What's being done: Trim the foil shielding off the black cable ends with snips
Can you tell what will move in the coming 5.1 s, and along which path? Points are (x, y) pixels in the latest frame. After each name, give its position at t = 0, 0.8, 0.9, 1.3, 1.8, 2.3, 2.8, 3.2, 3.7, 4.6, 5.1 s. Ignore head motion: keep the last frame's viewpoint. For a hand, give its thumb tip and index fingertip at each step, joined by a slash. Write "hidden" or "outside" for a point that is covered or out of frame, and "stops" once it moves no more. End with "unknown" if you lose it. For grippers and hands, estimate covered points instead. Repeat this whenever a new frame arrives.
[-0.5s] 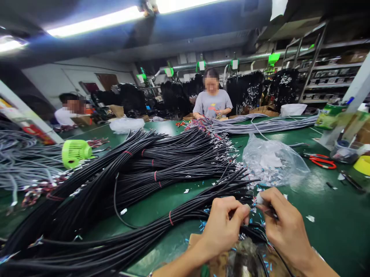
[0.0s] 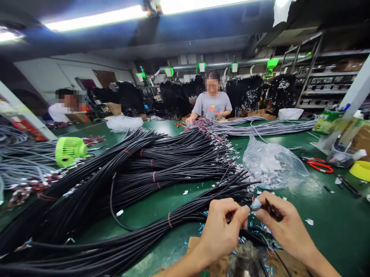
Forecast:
black thread snips: (273, 212) (297, 211) (312, 213) (279, 221) (293, 206) (276, 211) (298, 201) (281, 208) (278, 209) (285, 217) (283, 218)
left hand: (247, 206)/(246, 232) (248, 206)/(246, 235) (248, 205)/(243, 235) (248, 208)/(246, 234) (246, 206)/(248, 231) (252, 213)/(252, 219) (247, 205)/(246, 231) (248, 209)/(248, 232) (252, 210)/(250, 219) (255, 208)/(248, 235) (256, 208)/(253, 233)
right hand: (256, 204)/(260, 214) (277, 198)/(275, 200) (277, 199)/(276, 199) (269, 216)/(258, 215) (271, 197)/(274, 200) (258, 209)/(263, 215) (276, 196)/(276, 198) (256, 205)/(259, 210) (258, 202)/(261, 208) (258, 215)/(260, 235) unknown

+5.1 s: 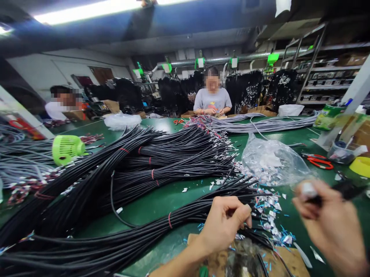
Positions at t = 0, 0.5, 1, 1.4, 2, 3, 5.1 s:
black thread snips: (284, 215) (282, 216) (282, 219) (281, 219) (287, 217) (277, 207) (341, 196)
left hand: (255, 205)/(253, 231) (241, 205)/(242, 211) (236, 207)/(245, 208) (235, 208)/(244, 205) (239, 200)/(242, 220) (248, 204)/(249, 225) (250, 206)/(251, 228)

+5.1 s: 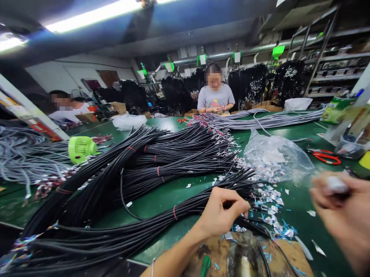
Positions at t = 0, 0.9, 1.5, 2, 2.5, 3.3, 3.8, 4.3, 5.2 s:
black thread snips: (341, 191) (279, 199) (296, 209) (280, 204) (312, 191) (283, 208) (286, 206) stops
black cable: (230, 205) (236, 207) (232, 208) (237, 208) (235, 207) (238, 210) (238, 210) (240, 214) (241, 213)
left hand: (249, 201)/(249, 221) (254, 209)/(253, 215) (248, 200)/(248, 225) (253, 206)/(251, 214) (250, 205)/(250, 213) (246, 205)/(249, 212) (245, 206)/(248, 212) stops
right hand: (321, 172)/(328, 197) (260, 200)/(260, 212) (275, 197)/(272, 200) (261, 197)/(266, 205) (294, 180)/(291, 174) (265, 203)/(262, 203) (263, 200)/(261, 191) (265, 203)/(261, 190) (263, 200)/(262, 188)

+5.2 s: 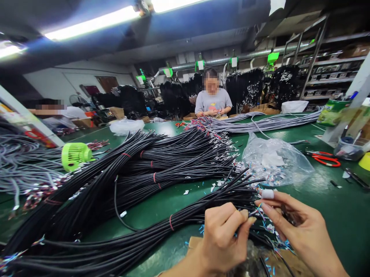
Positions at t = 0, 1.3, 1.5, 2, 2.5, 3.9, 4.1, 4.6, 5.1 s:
black thread snips: (287, 218) (286, 223) (289, 221) (274, 240) (283, 210) (280, 183) (277, 184) (278, 180) (254, 198)
black cable: (239, 222) (237, 220) (238, 221) (238, 219) (238, 222) (232, 194) hidden hidden hidden
left hand: (246, 217)/(250, 223) (242, 214)/(247, 216) (245, 215)/(249, 221) (243, 215)/(248, 219) (245, 216)/(249, 222) (238, 197)/(240, 190) (248, 209)/(247, 209) (253, 211)/(259, 213) (223, 168)/(220, 154)
right hand: (262, 208)/(261, 195) (264, 215)/(260, 199) (264, 217)/(264, 198) (268, 223)/(261, 213) (259, 208)/(257, 199) (271, 178)/(271, 174) (269, 179)/(270, 173) (271, 178)/(272, 170) (251, 200)/(250, 188)

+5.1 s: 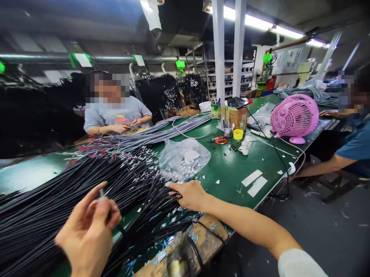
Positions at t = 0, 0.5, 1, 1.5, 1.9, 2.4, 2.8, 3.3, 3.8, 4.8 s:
black thread snips: (175, 194) (187, 185) (181, 189) (180, 190) (181, 192) (180, 197) (180, 195) (179, 204) (179, 204) (184, 199)
black cable: (102, 199) (152, 205) (155, 214) (154, 216) (147, 216) (145, 218) (138, 221) (141, 223) (143, 221) (144, 220)
left hand: (118, 191)/(113, 179) (162, 199)/(165, 195) (164, 206)/(169, 205) (163, 207)/(170, 217) (156, 199)/(162, 213) (161, 210)/(163, 209) (147, 209)/(151, 211) (142, 211)/(150, 214) (142, 211)/(151, 214) (150, 209)/(159, 223)
right hand: (172, 198)/(170, 188) (171, 188)/(175, 189) (167, 192)/(173, 200) (165, 196)/(171, 204) (167, 196)/(168, 197) (165, 202)/(167, 207) (170, 202)/(168, 191) (163, 206)/(164, 204) (164, 207)/(164, 204) (172, 202)/(167, 201)

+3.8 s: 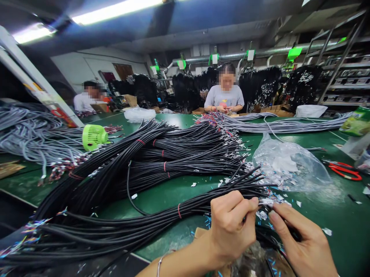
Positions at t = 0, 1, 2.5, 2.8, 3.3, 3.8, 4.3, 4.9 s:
black thread snips: (292, 230) (307, 234) hidden hidden (323, 202) (300, 222) (300, 213) (294, 226)
black cable: (245, 209) (247, 209) (259, 208) (259, 213) (247, 192) (249, 204) (251, 201) (248, 207)
left hand: (253, 201)/(258, 212) (260, 207)/(265, 231) (263, 213)/(263, 214) (254, 219)/(262, 219) (260, 195)/(261, 186) (261, 203)/(265, 211) (264, 202)/(268, 199) (254, 214)/(272, 224)
right hand: (271, 216)/(264, 209) (281, 218)/(277, 213) unknown

